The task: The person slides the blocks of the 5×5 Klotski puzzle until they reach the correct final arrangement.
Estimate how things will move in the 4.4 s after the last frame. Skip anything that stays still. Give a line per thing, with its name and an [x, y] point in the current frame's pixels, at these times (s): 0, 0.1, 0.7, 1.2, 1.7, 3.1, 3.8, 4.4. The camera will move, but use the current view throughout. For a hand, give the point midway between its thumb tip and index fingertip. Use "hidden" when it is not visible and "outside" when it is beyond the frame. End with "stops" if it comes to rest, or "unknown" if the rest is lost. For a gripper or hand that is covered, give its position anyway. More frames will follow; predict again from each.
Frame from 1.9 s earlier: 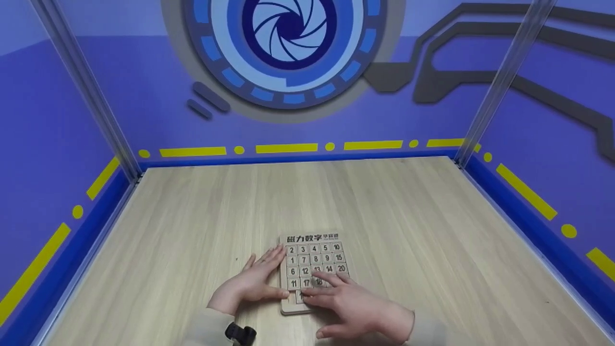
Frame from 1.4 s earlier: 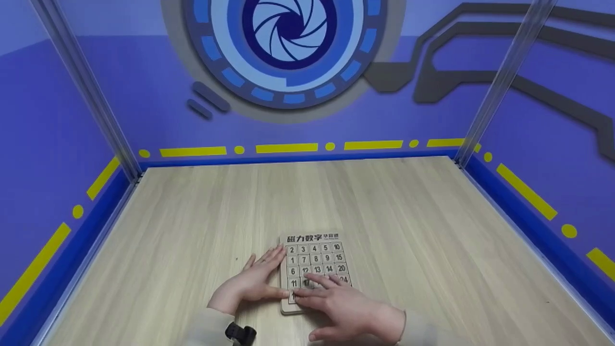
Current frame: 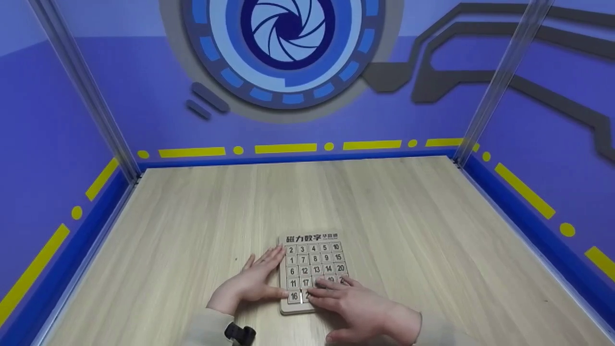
right hand: [320, 320] [318, 321] [332, 318] [342, 320] [333, 320] [348, 318] [339, 319] [347, 302]

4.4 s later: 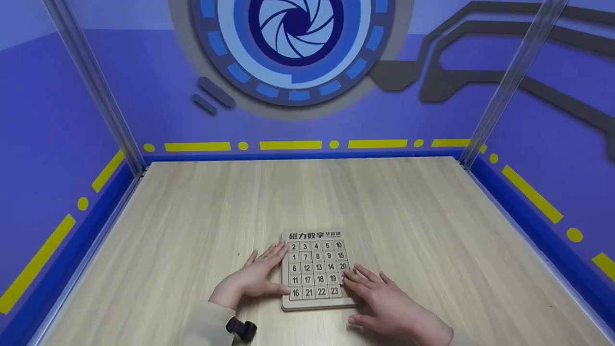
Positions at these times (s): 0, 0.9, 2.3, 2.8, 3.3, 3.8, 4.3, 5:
wooden number tile 24: [345, 278] [347, 290] stops
right hand: [349, 300] [350, 316] [346, 299] [347, 300] [342, 277] [343, 286] [344, 278] [339, 265]

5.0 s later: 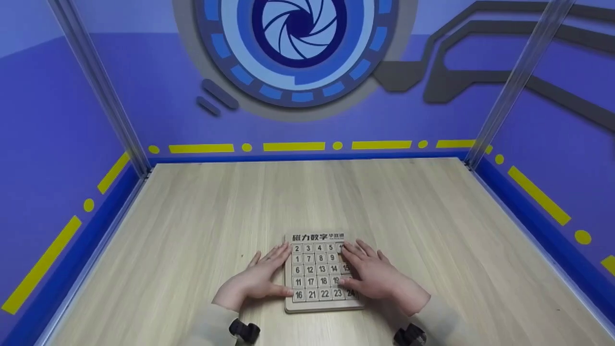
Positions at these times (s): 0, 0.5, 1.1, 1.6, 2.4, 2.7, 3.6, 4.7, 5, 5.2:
right hand: [343, 266] [344, 276] [338, 264] [337, 263] [334, 260] [322, 263] [330, 261] [323, 264] [320, 262] [312, 263]

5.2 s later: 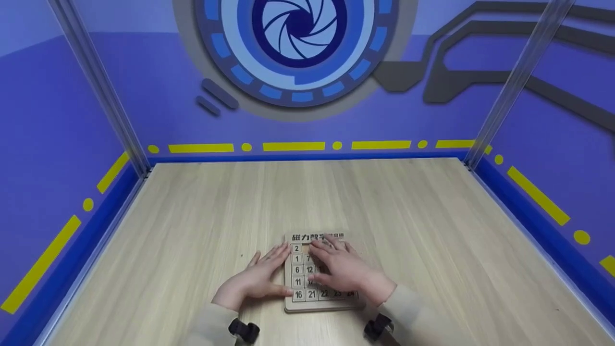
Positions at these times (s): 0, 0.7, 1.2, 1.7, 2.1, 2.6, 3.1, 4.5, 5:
right hand: [312, 263] [307, 265] [314, 263] [304, 276] [303, 271] [301, 265] [306, 283] [303, 277] [307, 297]

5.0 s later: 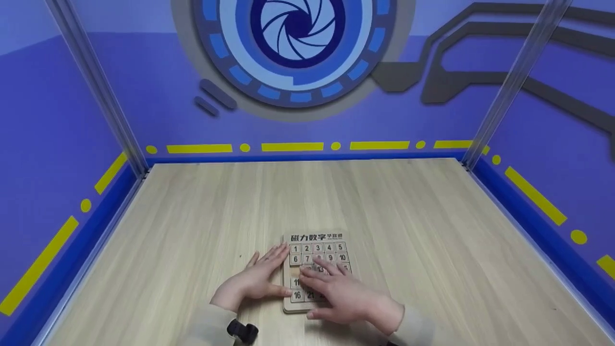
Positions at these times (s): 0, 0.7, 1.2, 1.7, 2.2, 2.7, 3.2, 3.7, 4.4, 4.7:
wooden number tile 16: [297, 295] [297, 295] [297, 295] [297, 296] [297, 287] stops
wooden number tile 21: [310, 295] [310, 295] [310, 295] [310, 295] [310, 295] [310, 295] [310, 295] [307, 296] [297, 296] [297, 295]
wooden number tile 11: [297, 283] [296, 275] stops
right hand: [306, 297] [304, 295] [303, 291] [306, 317] [305, 309] [305, 304] [319, 315] [317, 320] [309, 321] [323, 319]

